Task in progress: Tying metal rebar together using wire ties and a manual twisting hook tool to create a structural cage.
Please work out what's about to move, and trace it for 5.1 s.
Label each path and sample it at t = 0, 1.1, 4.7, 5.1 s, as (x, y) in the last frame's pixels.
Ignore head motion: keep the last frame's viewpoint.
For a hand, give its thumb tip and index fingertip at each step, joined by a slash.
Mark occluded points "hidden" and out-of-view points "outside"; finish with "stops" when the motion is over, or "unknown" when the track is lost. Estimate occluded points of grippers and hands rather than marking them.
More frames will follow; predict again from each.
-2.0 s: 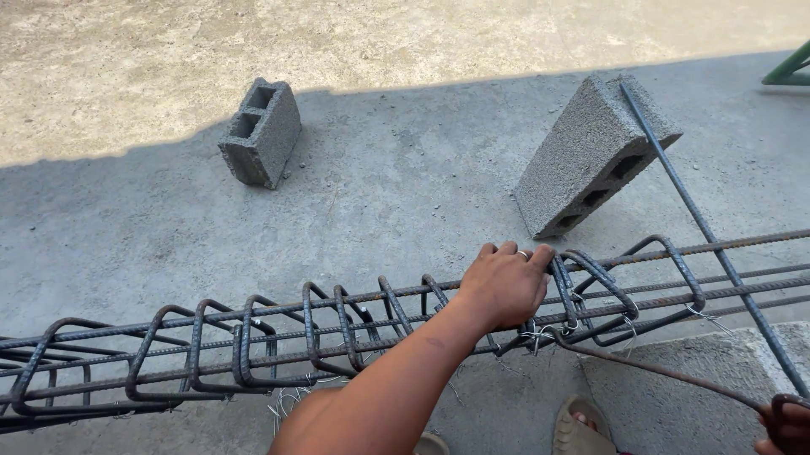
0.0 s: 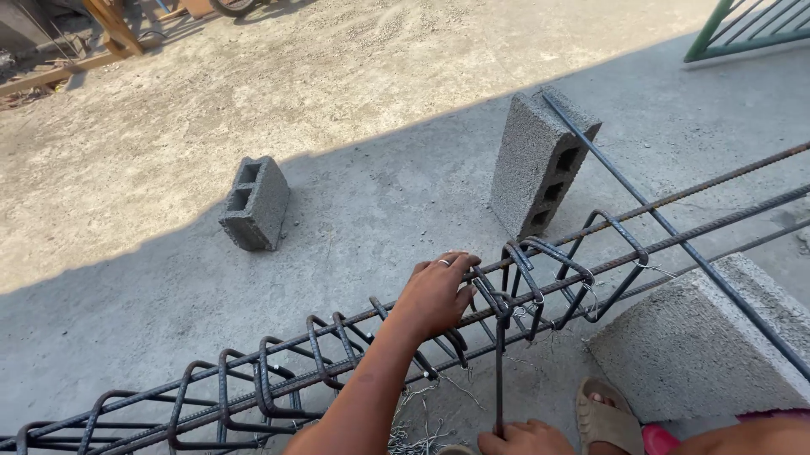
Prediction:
rebar twisting hook tool: (500, 373) (473, 207) (518, 295) (491, 234)
silver wire tie: hidden (467, 418) (459, 362) (431, 306)
left hand: (467, 288)/(472, 260) (443, 429)/(443, 413) (422, 367)/(428, 347) (449, 324)/(403, 282)
right hand: (496, 454)/(493, 439) (493, 333)/(476, 336) (604, 326)/(579, 293) (522, 269)/(508, 249)

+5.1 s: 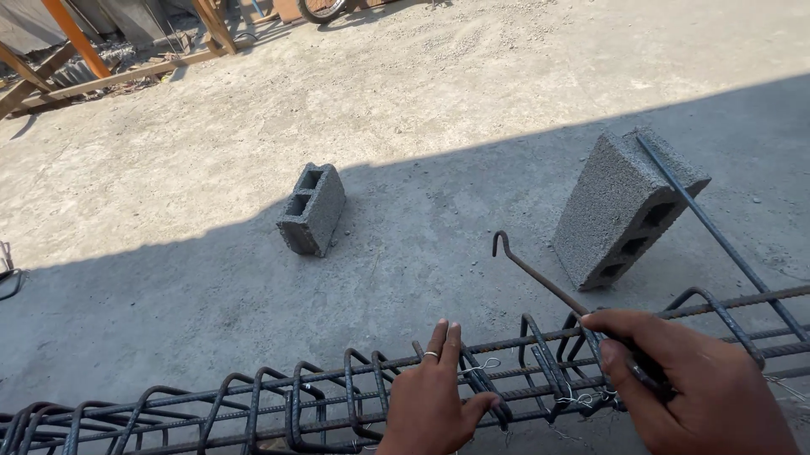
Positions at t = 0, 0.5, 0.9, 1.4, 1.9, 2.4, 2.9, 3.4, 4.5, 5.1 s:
rebar twisting hook tool: (576, 307) (583, 348) (596, 362) (557, 371) (565, 368) (556, 376) (558, 375) (621, 365) (579, 378) (576, 376)
silver wire tie: (478, 368) (488, 351) (500, 369) (496, 364) (494, 387) (488, 407) (500, 394) (505, 394) (508, 398) (502, 388)
rectangular rebar stirrup: (486, 385) (481, 372) (488, 366) (487, 358) (496, 361) (490, 364) (500, 360) (509, 355) (501, 361) (497, 360)
left hand: (497, 397)/(450, 329) (507, 397)/(462, 320) (495, 404)/(472, 324) (494, 397)/(467, 305) (466, 417)/(470, 412) (477, 444)/(481, 407) (503, 431)/(498, 378) (496, 425)/(497, 396) (503, 431)/(516, 410) (499, 416)/(512, 410)
right hand: (613, 364)/(597, 332) (617, 394)/(594, 379) (631, 370)/(643, 415) (599, 411)/(578, 382) (623, 421)/(584, 382) (605, 426)/(577, 387) (597, 414)/(576, 385) (657, 378)/(680, 415) (634, 420)/(605, 405) (634, 423)/(604, 399)

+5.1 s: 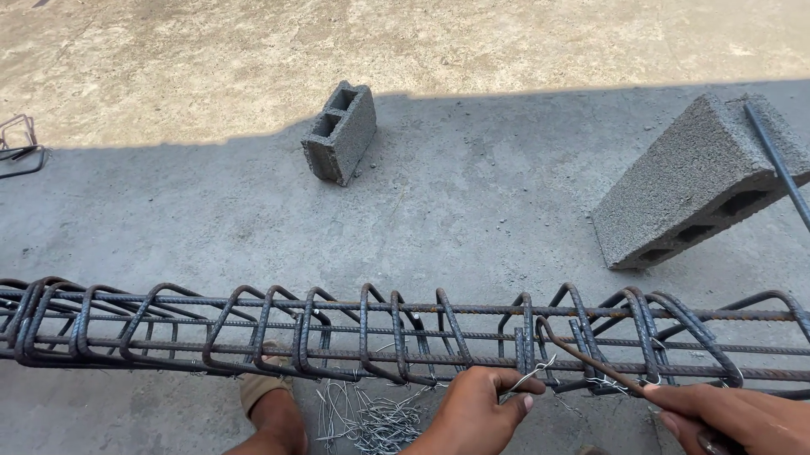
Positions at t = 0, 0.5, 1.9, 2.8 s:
rebar twisting hook tool: (611, 373) (619, 378) (663, 350) (656, 350)
silver wire tie: (530, 374) (543, 392) (491, 395) (523, 344)
rectangular rebar stirrup: (526, 341) (518, 345) (510, 343) (510, 343)
left hand: (523, 404)/(538, 398) (515, 421)/(543, 399) (479, 421)/(495, 399) (496, 391)/(513, 386)
right hand: (672, 435)/(641, 403) (671, 437)/(642, 399) (712, 387)/(688, 359) (714, 353)/(683, 347)

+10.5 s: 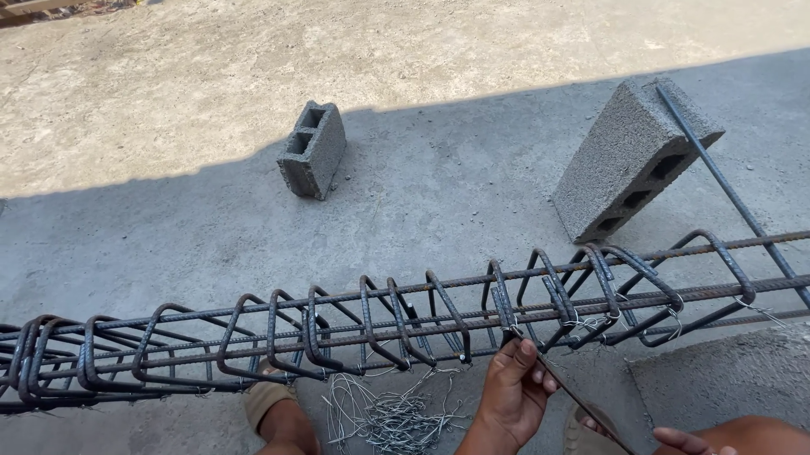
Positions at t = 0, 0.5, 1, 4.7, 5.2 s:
silver wire tie: (518, 334) (517, 328) (520, 326) hidden (509, 317)
rectangular rebar stirrup: (502, 303) (502, 303) (502, 303) (491, 286) (498, 289)
left hand: (528, 342)/(531, 351) (531, 337)/(539, 350) (524, 338)/(543, 347) (509, 337)/(485, 294) (510, 337)/(486, 288)

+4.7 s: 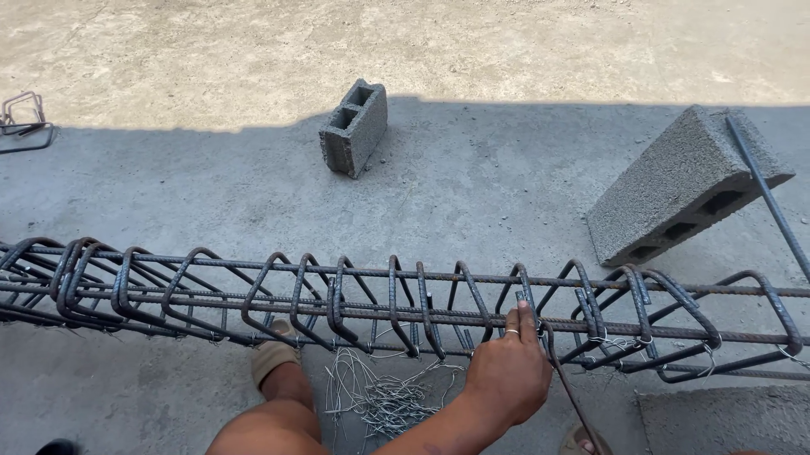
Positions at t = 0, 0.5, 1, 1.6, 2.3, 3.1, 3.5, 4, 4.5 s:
rebar twisting hook tool: hidden hidden hidden (803, 334) (809, 354) (793, 352) (697, 278) (547, 393) (559, 363)
left hand: (537, 353)/(519, 304) (539, 353)/(520, 299) (552, 343)/(501, 278) (545, 353)/(508, 278) (539, 349)/(527, 297) (526, 348)/(515, 283) (448, 310)/(455, 271) (450, 327)/(461, 284) (450, 339)/(460, 299)

